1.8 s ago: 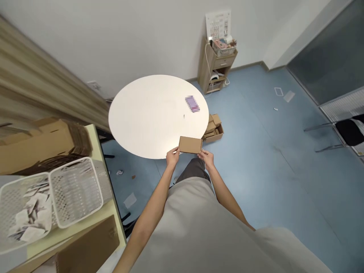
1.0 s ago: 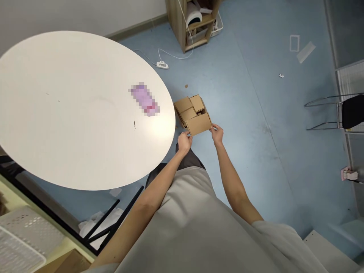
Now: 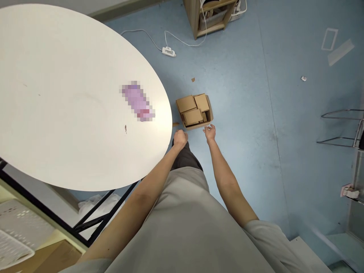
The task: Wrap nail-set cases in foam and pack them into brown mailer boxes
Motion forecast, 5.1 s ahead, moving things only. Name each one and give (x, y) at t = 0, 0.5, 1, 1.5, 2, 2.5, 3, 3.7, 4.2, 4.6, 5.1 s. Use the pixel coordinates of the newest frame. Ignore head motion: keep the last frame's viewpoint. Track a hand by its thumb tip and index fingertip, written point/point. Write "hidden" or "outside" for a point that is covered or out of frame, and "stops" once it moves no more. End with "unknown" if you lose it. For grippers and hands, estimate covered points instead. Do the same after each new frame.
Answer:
left hand: (186, 133)/(185, 135) (189, 150)/(190, 146) (191, 138)/(191, 130) (186, 138)/(188, 130) (155, 155)/(161, 144) (22, 246)/(24, 233) outside outside outside outside outside
right hand: (205, 127)/(209, 123) (199, 131)/(200, 128) (197, 121)/(196, 121) (193, 120)/(192, 119) (191, 133)/(194, 130) (55, 216)/(72, 189) outside (6, 221)/(13, 214) unknown

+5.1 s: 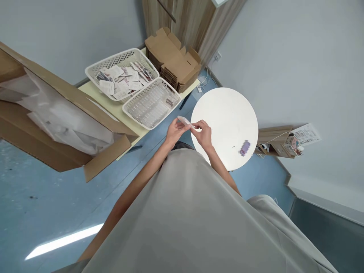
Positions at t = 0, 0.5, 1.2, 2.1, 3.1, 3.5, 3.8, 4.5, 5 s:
clear nail-set case: (184, 121) (196, 141) (203, 124) hidden hidden (202, 131) stops
white foam sheet: hidden hidden hidden hidden (49, 123) (137, 124) (204, 129) (233, 128) (229, 135)
left hand: (191, 125)/(184, 118) (199, 153)/(200, 133) (189, 141)/(180, 120) (185, 131)/(176, 112) (90, 161)/(90, 145) (128, 123)/(142, 111) (189, 112)/(195, 107) (230, 121)/(231, 118) (221, 148)/(219, 149)
right hand: (189, 125)/(190, 127) (194, 154)/(199, 145) (202, 132)/(203, 128) (194, 125)/(198, 117) (73, 130)/(79, 133) (195, 138)/(198, 139) (225, 150)/(227, 154) (232, 153)/(231, 153) (221, 151)/(219, 152)

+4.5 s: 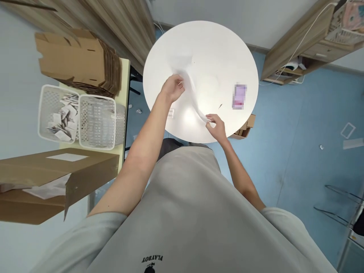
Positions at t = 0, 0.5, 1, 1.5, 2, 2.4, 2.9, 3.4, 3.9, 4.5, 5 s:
clear nail-set case: (171, 114) (171, 114) (171, 114) (171, 114) (171, 114) (171, 114) (171, 114) (171, 114) (172, 114) (173, 115) (192, 120)
white foam sheet: (189, 87) (202, 96) (204, 100) (205, 105) (201, 108) (202, 106) stops
left hand: (182, 80)/(183, 74) (201, 119)/(201, 120) (199, 122)/(199, 122) (193, 119)/(191, 119) (186, 123)/(182, 118) (190, 120)/(187, 120) (205, 120)/(204, 106) (200, 126)/(199, 106) (186, 123)/(181, 105) (173, 121)/(170, 110) (188, 125)/(193, 115)
right hand: (207, 121)/(207, 121) (201, 123)/(200, 125) (201, 122)/(201, 122) (205, 121)/(206, 123) (213, 123)/(214, 124) (212, 128)/(212, 127) (198, 117)/(201, 105) (202, 121)/(206, 105) (193, 108)/(199, 97) (201, 110)/(205, 105) (209, 128)/(212, 130)

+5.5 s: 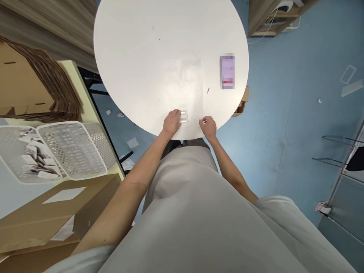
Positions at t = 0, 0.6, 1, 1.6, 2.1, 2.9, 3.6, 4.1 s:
white foam sheet: (187, 97) (177, 96) (177, 98) (182, 97) (175, 95) (173, 94) (173, 93) (178, 100)
left hand: (180, 123)/(182, 112) (175, 119)/(176, 119) (174, 119)/(175, 117) (175, 123)/(184, 115) (178, 127)/(182, 113) (173, 113)/(175, 119) (181, 117)/(181, 104) (181, 127)/(182, 112)
right hand: (200, 120)/(200, 123) (177, 125)/(178, 125) (183, 117)/(187, 120) (183, 117)/(190, 121) (190, 115)/(187, 114) (181, 108)/(185, 107) (183, 115)/(179, 107) (186, 121)/(182, 114)

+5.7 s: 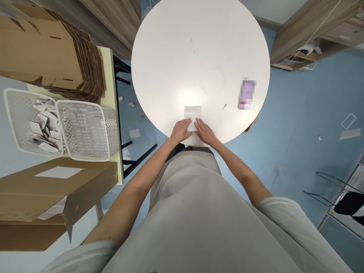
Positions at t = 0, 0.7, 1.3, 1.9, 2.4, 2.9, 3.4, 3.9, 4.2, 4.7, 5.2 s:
white foam sheet: (192, 118) (190, 112) (189, 113) (159, 86) (159, 87) (158, 86) stops
fold-up brown mailer box blank: (41, 52) (41, 52) (41, 52) (41, 52) (41, 52) (46, 54) (47, 52) outside (131, 40) (196, 103) (195, 100)
right hand: (196, 131)/(193, 123) (194, 109)/(191, 106) (191, 116)/(195, 113) (161, 85)/(165, 82) (163, 84)/(162, 84) (104, 71)/(110, 69) (92, 89)/(96, 90) (80, 93)/(78, 83) (155, 131)/(152, 118) (205, 124)/(206, 113) (201, 104)/(205, 94)

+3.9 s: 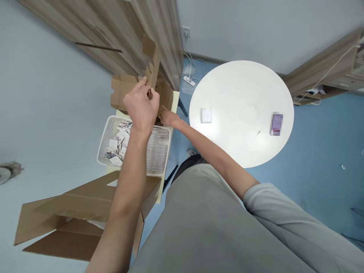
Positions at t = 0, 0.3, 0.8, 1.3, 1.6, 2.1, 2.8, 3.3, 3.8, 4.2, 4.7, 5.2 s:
fold-up brown mailer box blank: (151, 68) (215, 89) (237, 128) (232, 126) (231, 126) (231, 130) (231, 131) (233, 132) (234, 133) (233, 133) (237, 134) (237, 134)
left hand: (155, 91)/(158, 87) (214, 117)/(218, 111) (223, 148)/(227, 146) (222, 148)/(227, 146) (222, 147)/(227, 146) (219, 141)/(214, 131) (220, 142)/(220, 142) (222, 142)/(221, 140) (223, 142)/(223, 141) (223, 143)/(223, 142) (208, 115)/(197, 114) (210, 115)/(203, 110)
right hand: (162, 118)/(161, 112) (213, 148)/(209, 138) (249, 145)/(248, 136) (238, 128)/(241, 121) (232, 138)/(238, 122) (234, 147)/(237, 131) (235, 150)/(237, 132) (250, 144)/(248, 143) (242, 145)/(240, 145) (242, 144)/(241, 145) (252, 157)/(253, 160) (258, 164)/(256, 165)

